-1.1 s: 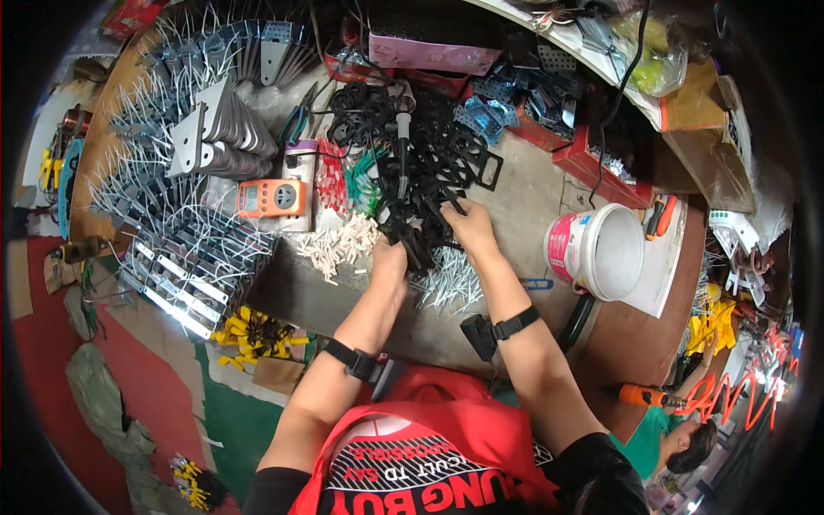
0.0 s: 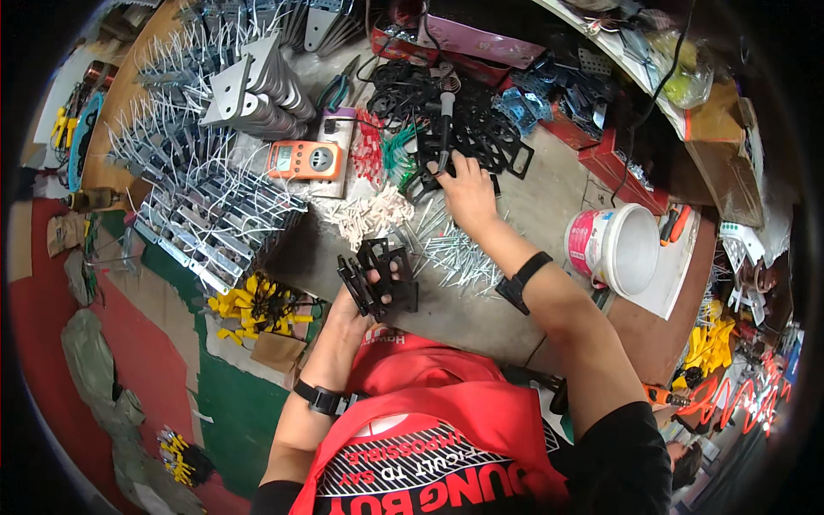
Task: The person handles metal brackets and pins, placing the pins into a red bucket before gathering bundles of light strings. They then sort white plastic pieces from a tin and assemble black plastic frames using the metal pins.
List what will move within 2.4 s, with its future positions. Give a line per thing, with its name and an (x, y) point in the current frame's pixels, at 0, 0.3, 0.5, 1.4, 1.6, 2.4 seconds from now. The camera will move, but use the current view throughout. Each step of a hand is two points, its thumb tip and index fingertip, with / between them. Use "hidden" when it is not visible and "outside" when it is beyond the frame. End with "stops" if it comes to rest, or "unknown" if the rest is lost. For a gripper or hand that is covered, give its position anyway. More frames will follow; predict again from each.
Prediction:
bunch of black plastic frames: (377, 277) (386, 278) (392, 277) (429, 310) (418, 319) (414, 308)
black plastic frame: hidden (483, 176) (530, 182) (437, 329) hidden hidden
left hand: (375, 274)/(385, 254) (386, 277)/(386, 261) (392, 276)/(395, 259) (436, 306)/(441, 303) (430, 308)/(437, 303) (422, 300)/(435, 294)
right hand: (452, 190)/(437, 168) (493, 183)/(490, 167) (531, 189)/(530, 176) (447, 338)/(441, 317) (458, 328)/(449, 309) (469, 230)/(477, 222)

